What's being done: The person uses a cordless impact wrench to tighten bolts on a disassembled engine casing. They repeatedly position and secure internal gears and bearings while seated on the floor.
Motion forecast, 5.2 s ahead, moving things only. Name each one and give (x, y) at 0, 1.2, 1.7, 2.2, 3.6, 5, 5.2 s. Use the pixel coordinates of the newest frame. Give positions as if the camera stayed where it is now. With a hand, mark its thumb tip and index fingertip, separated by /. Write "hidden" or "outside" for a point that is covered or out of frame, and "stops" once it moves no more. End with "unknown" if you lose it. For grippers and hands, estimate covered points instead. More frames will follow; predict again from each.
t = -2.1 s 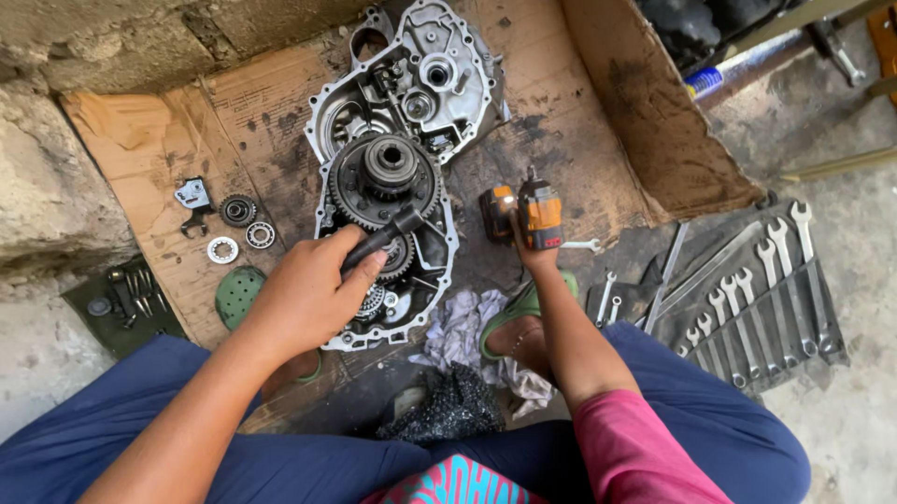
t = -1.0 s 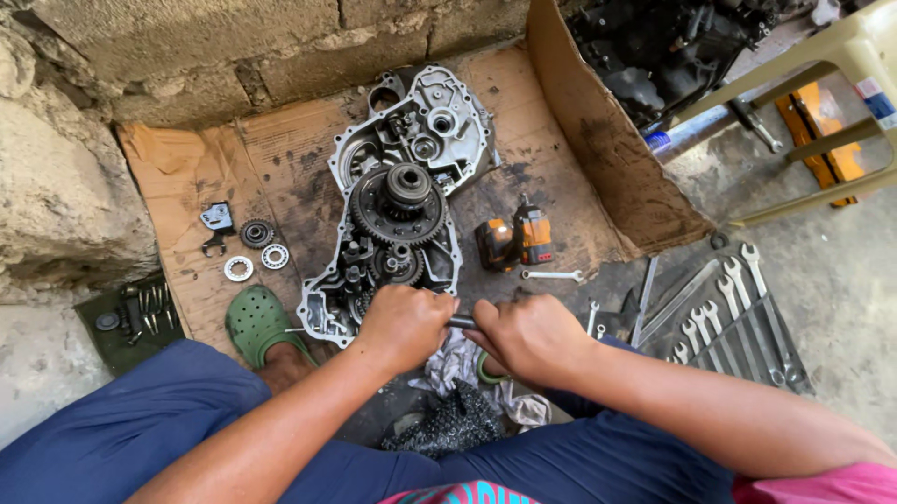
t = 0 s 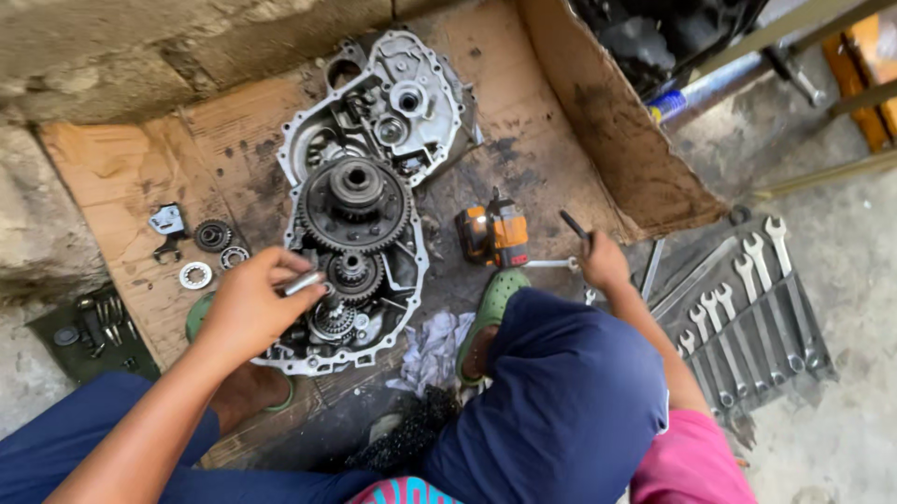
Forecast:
orange and black cordless impact wrench: (496, 234) (592, 273) (525, 295) (518, 326) (532, 363) (502, 316) (493, 299)
silver socket: (301, 283) hidden (381, 246) (392, 263) (392, 292) (394, 276) (382, 256)
left hand: (324, 289)/(307, 271) (367, 164)/(380, 173) (364, 215)/(384, 227) (340, 259)/(365, 259) (354, 239)/(362, 300) (376, 239)/(369, 290) (369, 226)/(365, 260)
right hand: (579, 237)/(587, 233) (549, 296)/(548, 261) (503, 325)/(491, 300) (489, 346)/(478, 317) (494, 369)/(479, 333) (466, 348)/(457, 322) (471, 326)/(463, 300)

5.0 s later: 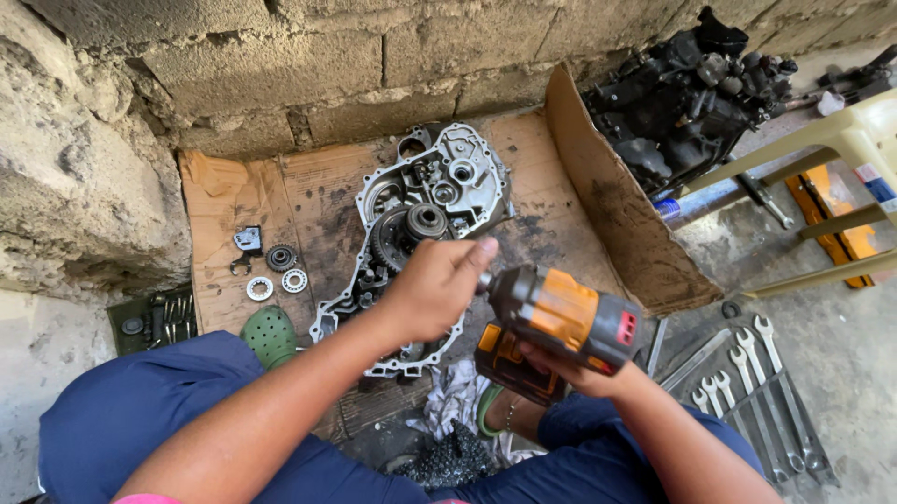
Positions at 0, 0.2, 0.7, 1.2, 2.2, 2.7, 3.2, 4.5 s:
orange and black cordless impact wrench: (558, 325) (548, 316) (549, 309) (508, 289) (511, 279) (498, 290) (546, 283) (477, 417)
silver socket: (482, 283) (468, 272) (471, 274) hidden hidden hidden (479, 236) hidden
left hand: (488, 245)/(466, 288) (475, 241)/(456, 272) (472, 240)/(449, 279) (395, 267)/(386, 272) (431, 293)/(421, 302) (432, 297)/(419, 300) (449, 267)/(440, 231) (437, 381)/(409, 383)
right hand: (525, 352)/(518, 331) (526, 340)/(519, 320) (522, 337)/(523, 332) (472, 282)/(493, 294) (484, 270)/(491, 277) (470, 287)/(479, 294) (527, 300)/(529, 287) (478, 428)/(467, 392)

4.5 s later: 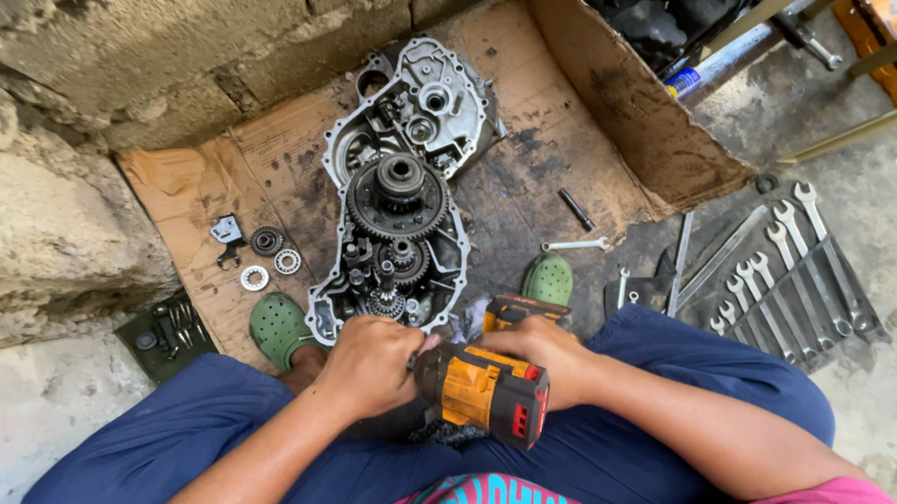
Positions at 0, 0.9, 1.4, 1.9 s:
orange and black cordless impact wrench: (486, 381) (489, 374) (510, 350) (489, 367)
left hand: (437, 352)/(407, 360) (409, 366)/(401, 358) (428, 341)/(421, 324) (439, 315)/(405, 331)
right hand: (490, 392)/(471, 356) (497, 395)/(470, 351) (501, 382)/(488, 341) (497, 390)/(480, 343)

